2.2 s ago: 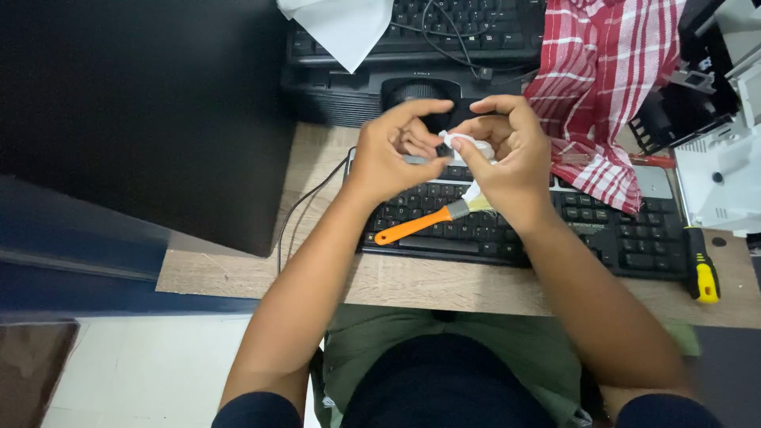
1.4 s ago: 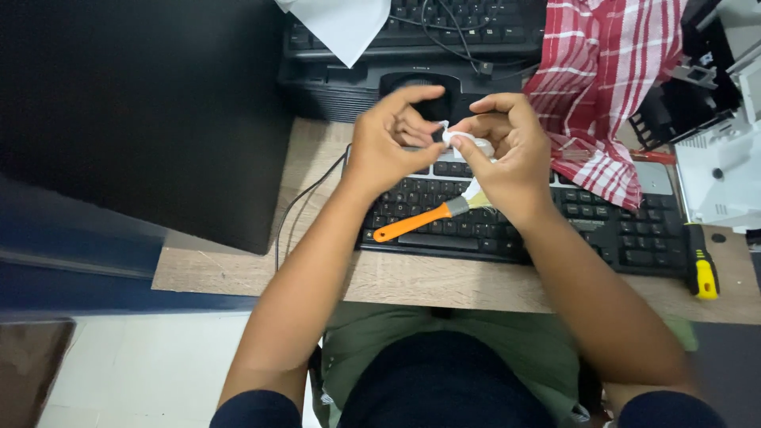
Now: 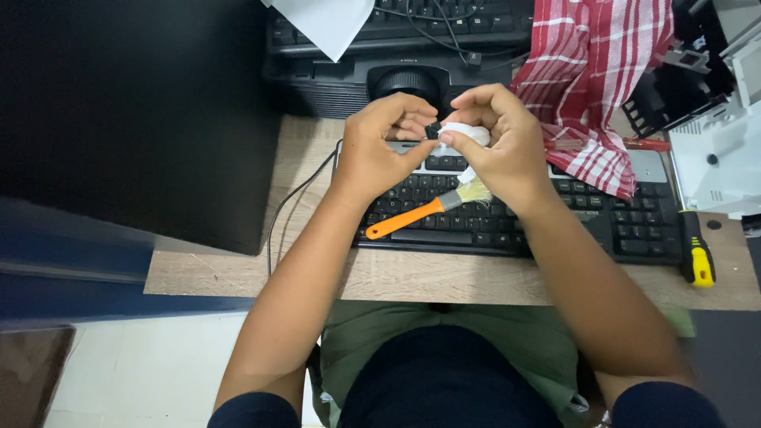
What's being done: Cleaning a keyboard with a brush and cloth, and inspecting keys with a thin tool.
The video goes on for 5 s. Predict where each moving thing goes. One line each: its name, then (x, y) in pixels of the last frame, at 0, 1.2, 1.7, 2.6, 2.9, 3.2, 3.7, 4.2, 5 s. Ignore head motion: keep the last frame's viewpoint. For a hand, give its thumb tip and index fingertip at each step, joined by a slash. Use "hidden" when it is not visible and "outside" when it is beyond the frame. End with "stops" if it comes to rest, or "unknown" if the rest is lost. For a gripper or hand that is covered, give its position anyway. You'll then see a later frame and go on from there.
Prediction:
white tissue: (465, 137) (466, 168) (473, 164) (430, 139) (463, 135) (474, 139) (501, 151) stops
orange-handled brush: (433, 207) (433, 207) (433, 207) (433, 207) (433, 207) (433, 207) (449, 128) (380, 183) (461, 123)
black keycap: (433, 131) (445, 136) (442, 130) (400, 108) (386, 101) (356, 120) (355, 146) (355, 147) (363, 152)
left hand: (434, 140)/(433, 109) (411, 166)/(407, 143) (448, 137)/(444, 120) (425, 142)/(425, 133) (390, 105)/(381, 100) (357, 132)/(351, 128) (355, 157)/(351, 147) (355, 160)/(352, 147) (364, 165)/(366, 149)
right hand: (442, 133)/(455, 101) (451, 142)/(458, 107) (452, 136)/(460, 117) (444, 134)/(435, 137) (484, 129)/(474, 119) (453, 187)/(442, 162) (433, 183)/(417, 163) (387, 189)/(383, 191) (516, 127)/(519, 130)

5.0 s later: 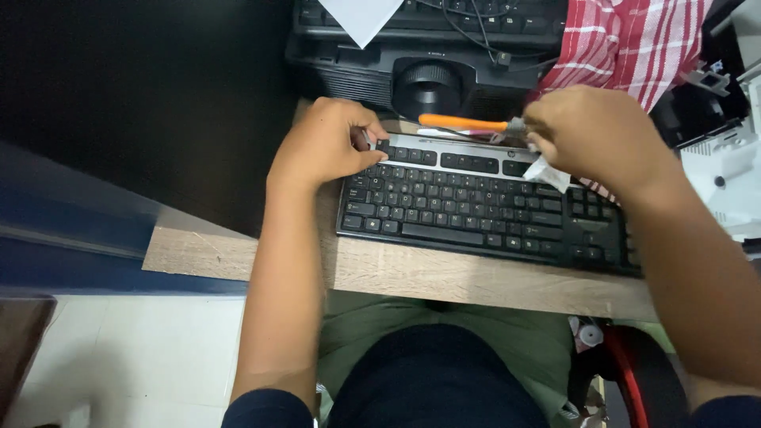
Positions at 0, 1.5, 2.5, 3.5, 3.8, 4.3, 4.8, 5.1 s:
black keycap: (382, 145) (389, 141) (380, 139) (379, 139) (361, 123) (364, 118) (344, 117) (346, 122)
black keycap: hidden (521, 69) hidden (422, 165) (441, 111) (511, 69) (508, 58) (510, 60)
left hand: (381, 158)/(385, 143) (387, 153)/(391, 139) (377, 149)/(373, 140) (378, 151)/(373, 143) (370, 135)/(375, 123) (364, 127)/(365, 111) (346, 125)/(348, 114) (344, 128)/(351, 119)
right hand: (537, 134)/(539, 137) (520, 72)/(524, 58) (409, 187)/(409, 192) (423, 169)/(416, 152) (443, 121)/(430, 102) (514, 72)/(516, 66) (511, 58)/(515, 57) (534, 60)/(543, 57)

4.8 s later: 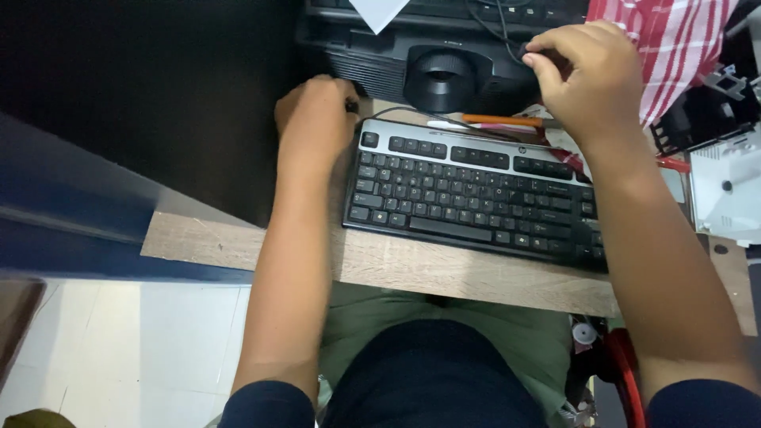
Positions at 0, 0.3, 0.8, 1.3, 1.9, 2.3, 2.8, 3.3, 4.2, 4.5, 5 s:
long thin red-handled screwdriver: (666, 163) (666, 163) (666, 163) (666, 163) (535, 115) (547, 170) (515, 178) (511, 173) (494, 205) (486, 206) (462, 202)
left hand: (355, 115)/(356, 102) (352, 118)/(359, 108) (345, 122)/(360, 108) (347, 119)/(351, 103) (373, 65)/(381, 55) (390, 79)/(391, 57) (383, 148)/(388, 151) (378, 183)/(385, 169) (381, 189)/(383, 153) (381, 190)/(387, 165) (382, 188)/(389, 168)
right hand: (529, 51)/(533, 50) (553, 55)/(563, 51) (580, 174)/(571, 156) (523, 155)/(526, 144) (557, 132)/(550, 121) (622, 191)/(583, 164) (604, 188)/(538, 170) (600, 189)/(531, 167) (573, 230)/(510, 207) (569, 231)/(501, 204) (478, 238)/(496, 262)

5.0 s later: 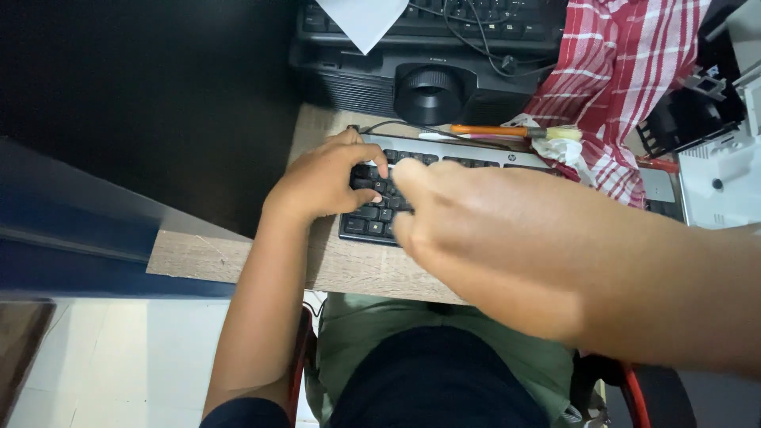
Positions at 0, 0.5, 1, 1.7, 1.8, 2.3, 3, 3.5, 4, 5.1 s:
long thin red-handled screwdriver: (451, 207) (408, 200) (422, 214) (402, 254) (399, 260) (386, 285) (366, 289) (366, 290) (365, 289) (536, 228)
black keycap: hidden hidden hidden hidden hidden hidden (373, 184) (373, 184) (373, 183) (374, 156)
left hand: (376, 197)/(382, 178) (377, 201)/(384, 186) (373, 210)/(340, 164) (370, 202)/(338, 169) (373, 208)/(340, 170) (365, 202)/(358, 184) (377, 195)/(380, 181) (384, 195)/(384, 181) (384, 193)/(378, 182) (378, 163)/(381, 148)
right hand: (461, 240)/(481, 262) (412, 209)/(427, 209) (419, 249)/(433, 227) (371, 206)/(389, 191) (360, 268)/(365, 249) (370, 362)/(371, 353) (319, 413)/(340, 370) (322, 386)/(345, 366) (326, 371)/(345, 360) (589, 321)/(573, 314)

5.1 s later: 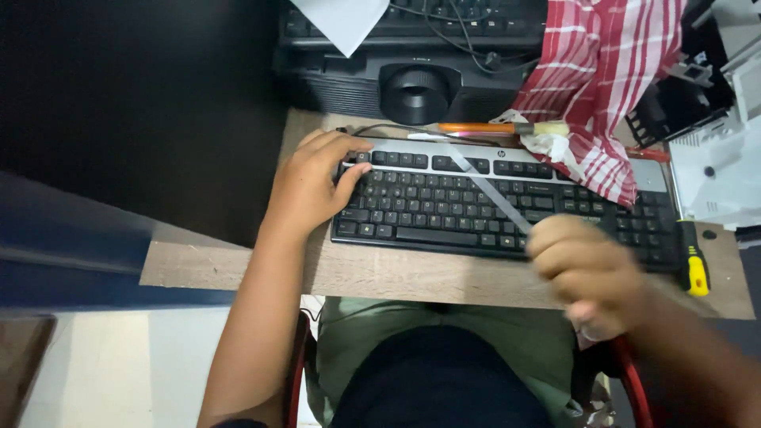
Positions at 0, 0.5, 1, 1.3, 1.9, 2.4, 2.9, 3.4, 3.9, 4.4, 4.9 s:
white tissue: (551, 147) (551, 147) (551, 147) (551, 147) (551, 147) (551, 147) (547, 155) (544, 161) (548, 114) (462, 129) (435, 127)
long thin red-handled screwdriver: (521, 222) (563, 172) (590, 151) (644, 152) stops
black keycap: (361, 157) (361, 160) (359, 152) (366, 155) (393, 150) (416, 146) (456, 118) (411, 118) (415, 113) (431, 119) (433, 120)
left hand: (366, 163)/(368, 149) (362, 165)/(368, 154) (359, 161)/(370, 143) (370, 165)/(372, 135) (373, 164)/(361, 132) (375, 146)/(378, 131) (460, 124)/(468, 110) (412, 127)/(414, 109) (417, 122)/(411, 107) (432, 129)/(434, 107) (438, 126)/(440, 111)
right hand: (578, 313)/(564, 307) (648, 185)/(606, 199) (593, 156)/(590, 139) (539, 142)/(515, 135) (372, 168)/(370, 160) (420, 150)/(415, 128) (473, 115)/(459, 109) (524, 151)/(566, 150) (570, 89)/(581, 99) (501, 105)/(477, 114) (429, 126)/(443, 117)

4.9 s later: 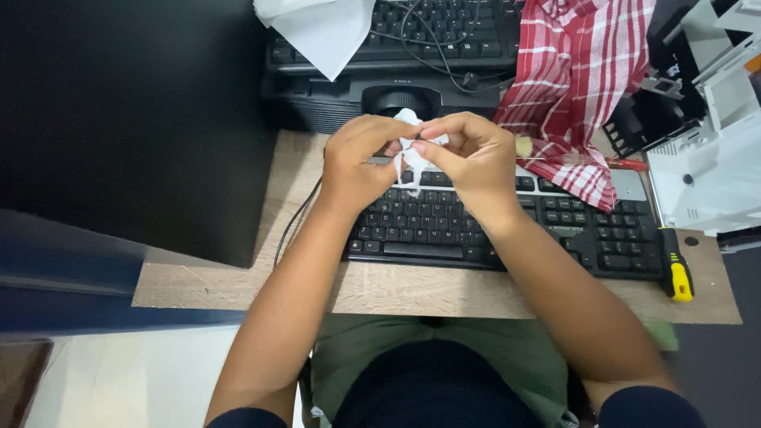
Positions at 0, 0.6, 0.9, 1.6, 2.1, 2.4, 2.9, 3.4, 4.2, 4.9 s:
white tissue: (415, 145) (443, 122) (427, 147) (430, 150) (435, 153) (434, 152) (449, 123) (423, 137) (426, 144) (437, 144)
black keycap: (415, 138) (417, 145) (420, 147) (425, 152) (421, 148) (419, 145) (415, 142) hidden hidden (423, 143)
left hand: (421, 143)/(422, 129) (420, 147)/(420, 137) (421, 148)/(423, 139) (426, 149)/(427, 145) (434, 160)/(424, 145) (427, 163)/(423, 143) (417, 152)/(416, 130) (412, 146)/(408, 134) (415, 151)/(411, 137) (420, 147)/(424, 132)
right hand: (413, 144)/(426, 134) (439, 124)/(462, 100) (420, 153)/(439, 128) (418, 157)/(429, 126) (423, 163)/(437, 139) (427, 162)/(436, 140) (450, 132)/(451, 117) (433, 144)/(421, 143) (433, 141)/(426, 141) (437, 144)/(431, 133)

